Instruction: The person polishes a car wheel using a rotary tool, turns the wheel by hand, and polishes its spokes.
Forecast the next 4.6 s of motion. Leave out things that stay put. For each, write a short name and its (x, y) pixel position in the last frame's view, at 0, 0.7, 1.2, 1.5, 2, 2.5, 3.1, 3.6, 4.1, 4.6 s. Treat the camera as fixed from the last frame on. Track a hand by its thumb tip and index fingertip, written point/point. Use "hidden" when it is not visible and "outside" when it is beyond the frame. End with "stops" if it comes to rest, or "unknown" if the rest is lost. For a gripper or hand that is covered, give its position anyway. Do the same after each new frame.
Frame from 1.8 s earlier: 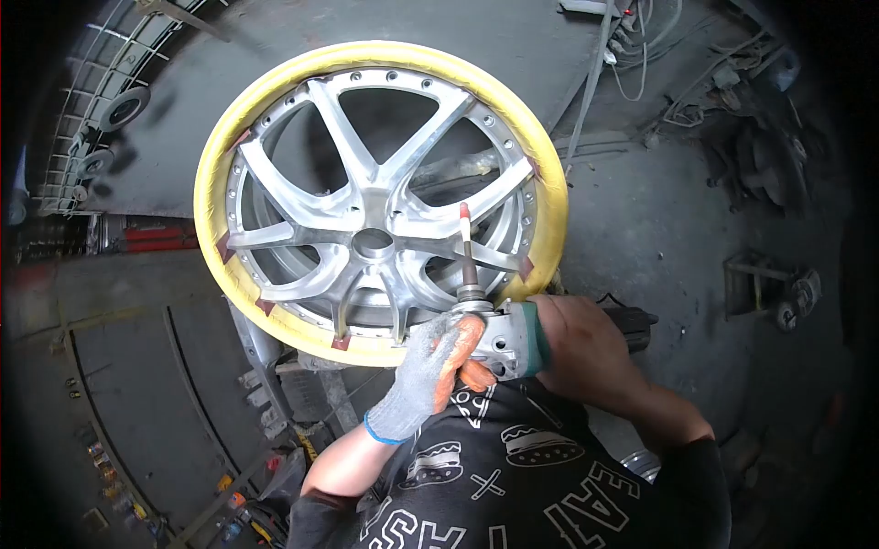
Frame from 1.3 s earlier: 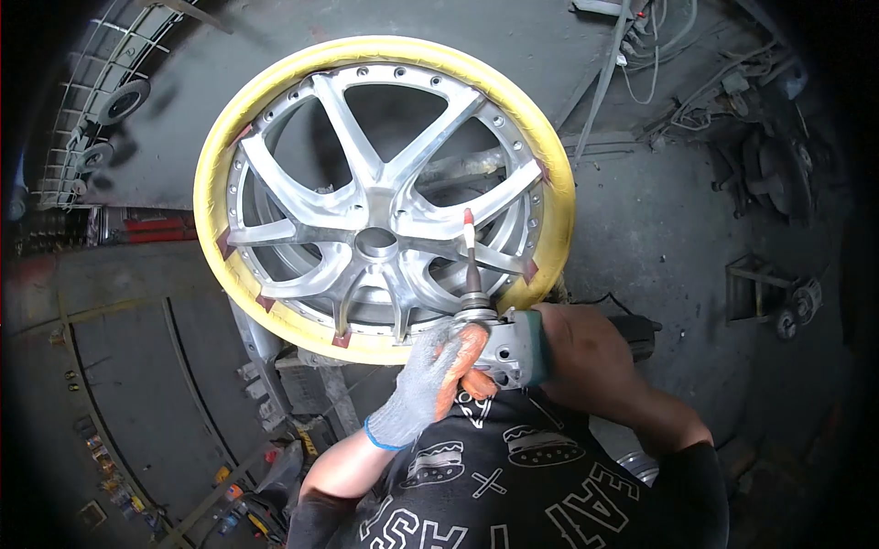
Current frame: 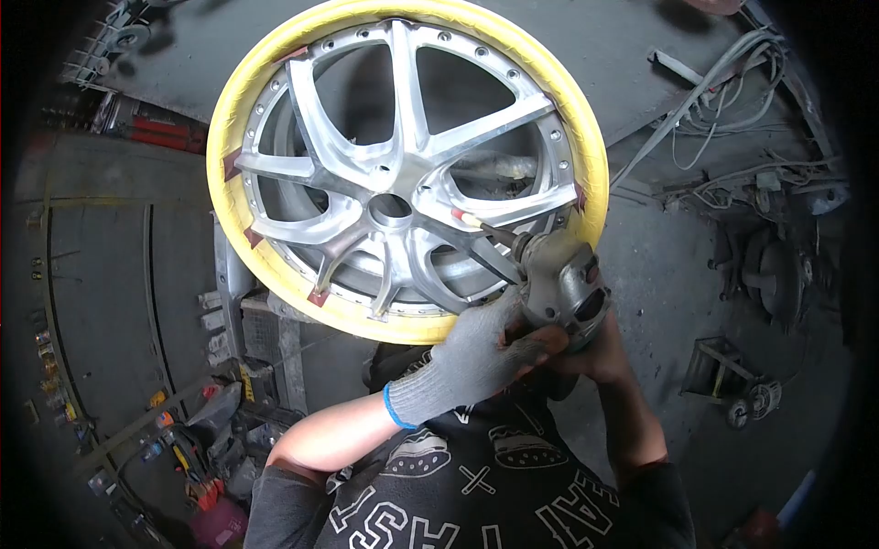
green and grey rotary grinder: (560, 281) (595, 292) (555, 277) (535, 267) (593, 296) (501, 349) (486, 351) (472, 351) (570, 356) (606, 328)
left hand: (547, 342)/(538, 331) (595, 348)/(578, 321) (556, 326)/(546, 306) (528, 321)/(513, 299) (585, 351)/(585, 324) (460, 372)/(455, 320) (440, 335)/(453, 320) (434, 338)/(439, 318) (523, 356)/(542, 322) (577, 278)/(584, 321)
right hand: (540, 363)/(548, 288) (571, 377)/(578, 300) (535, 358)/(545, 290) (514, 347)/(522, 277) (565, 372)/(580, 300) (500, 386)/(519, 320) (499, 383)/(519, 327) (484, 384)/(506, 324) (539, 398)/(577, 325) (579, 367)/(612, 299)

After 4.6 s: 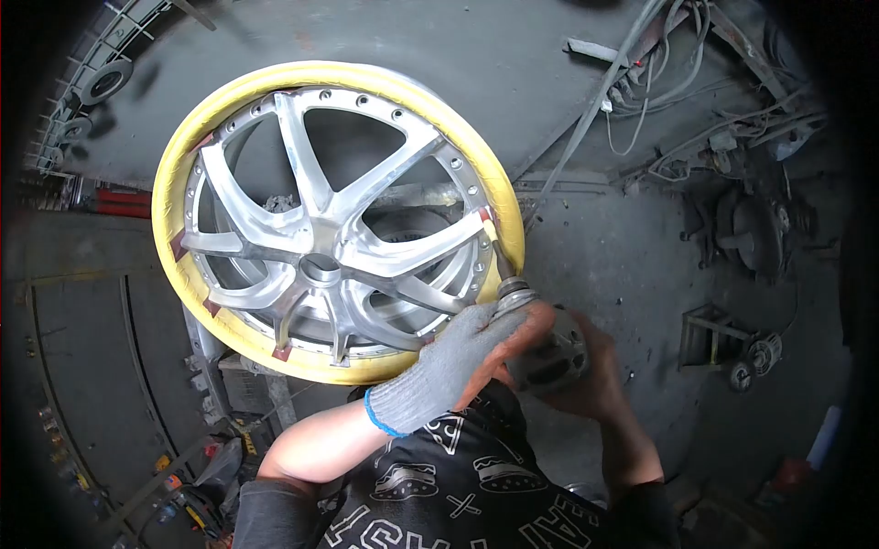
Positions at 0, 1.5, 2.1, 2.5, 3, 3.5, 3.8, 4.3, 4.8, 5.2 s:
green and grey rotary grinder: (544, 346) (444, 393) (397, 399) (373, 398) (335, 387) (354, 419) (419, 434) (465, 412) (466, 377) (454, 364)
left hand: (510, 300)/(516, 344) (413, 389)/(435, 371) (360, 383)/(405, 380) (344, 389)/(375, 384) (296, 364)/(338, 371) (312, 422)/(360, 391) (364, 469)/(394, 414) (460, 473)/(442, 403) (478, 433)/(435, 365) (455, 416)/(422, 368)
right hand: (522, 390)/(547, 315) (441, 421)/(462, 365) (400, 418)/(421, 374) (378, 418)/(398, 376) (350, 409)/(366, 363) (368, 441)/(382, 391) (424, 468)/(431, 397) (491, 445)/(456, 372) (507, 393)/(445, 345) (483, 379)/(430, 334)

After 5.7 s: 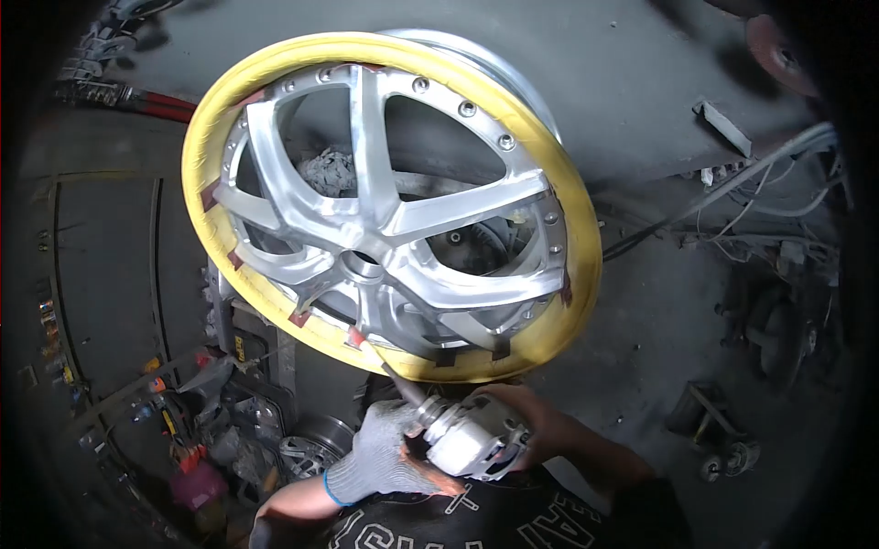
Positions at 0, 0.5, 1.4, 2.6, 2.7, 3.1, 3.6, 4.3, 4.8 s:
green and grey rotary grinder: (475, 436) (575, 518) (578, 497) (580, 493) (580, 494) (583, 493) (568, 523) (521, 452) (561, 425)
silver wheel with yellow-taped rim: (389, 214) (388, 213) (369, 278) (388, 269) (388, 264) (398, 258) (402, 203) (390, 216) (390, 216)
left hand: (456, 494)/(450, 420) (279, 65)/(261, 72) (150, 414)/(122, 389) (127, 410)/(104, 384) (120, 398)/(99, 368) (117, 340)/(98, 303) (252, 56)/(255, 50) (479, 458)/(491, 440) (540, 408)/(551, 397)
right hand: (498, 478)/(464, 400) (501, 524)/(544, 463) (546, 492)/(600, 476) (542, 484)/(595, 471) (543, 485)/(595, 470) (542, 481)/(595, 472) (520, 508)/(582, 498) (518, 462)/(561, 427) (558, 437)/(591, 405)

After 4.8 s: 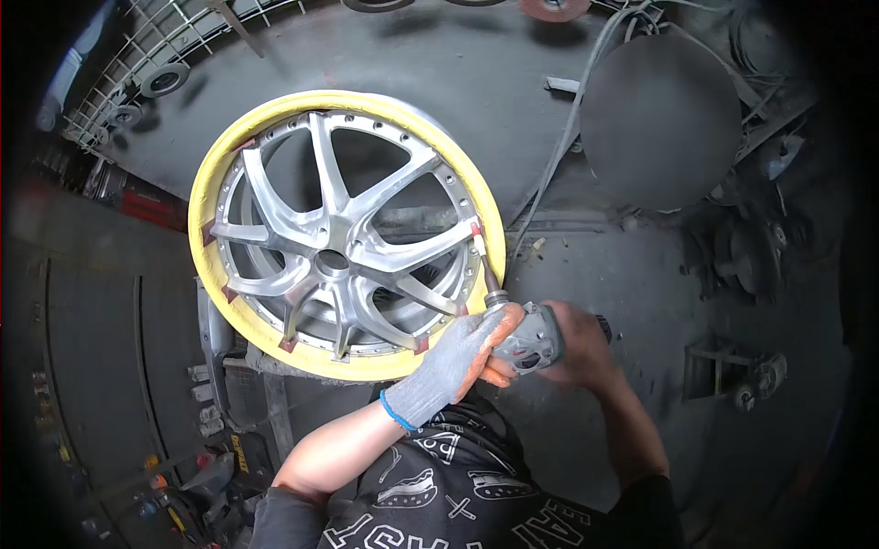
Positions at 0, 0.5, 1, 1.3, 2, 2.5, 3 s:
green and grey rotary grinder: (526, 340) (505, 355) (451, 377) (421, 383) (367, 373) (361, 384) (442, 422)
left hand: (496, 322)/(510, 327) (478, 338)/(494, 345) (427, 363)/(440, 368) (398, 372)/(413, 369) (345, 355)/(356, 366) (335, 372)/(350, 369) (357, 421)/(394, 404)
right hand: (533, 359)/(539, 306) (516, 368)/(518, 326) (467, 389)/(467, 351) (438, 396)/(439, 361) (389, 394)/(386, 356) (378, 402)/(377, 364) (419, 442)/(462, 397)

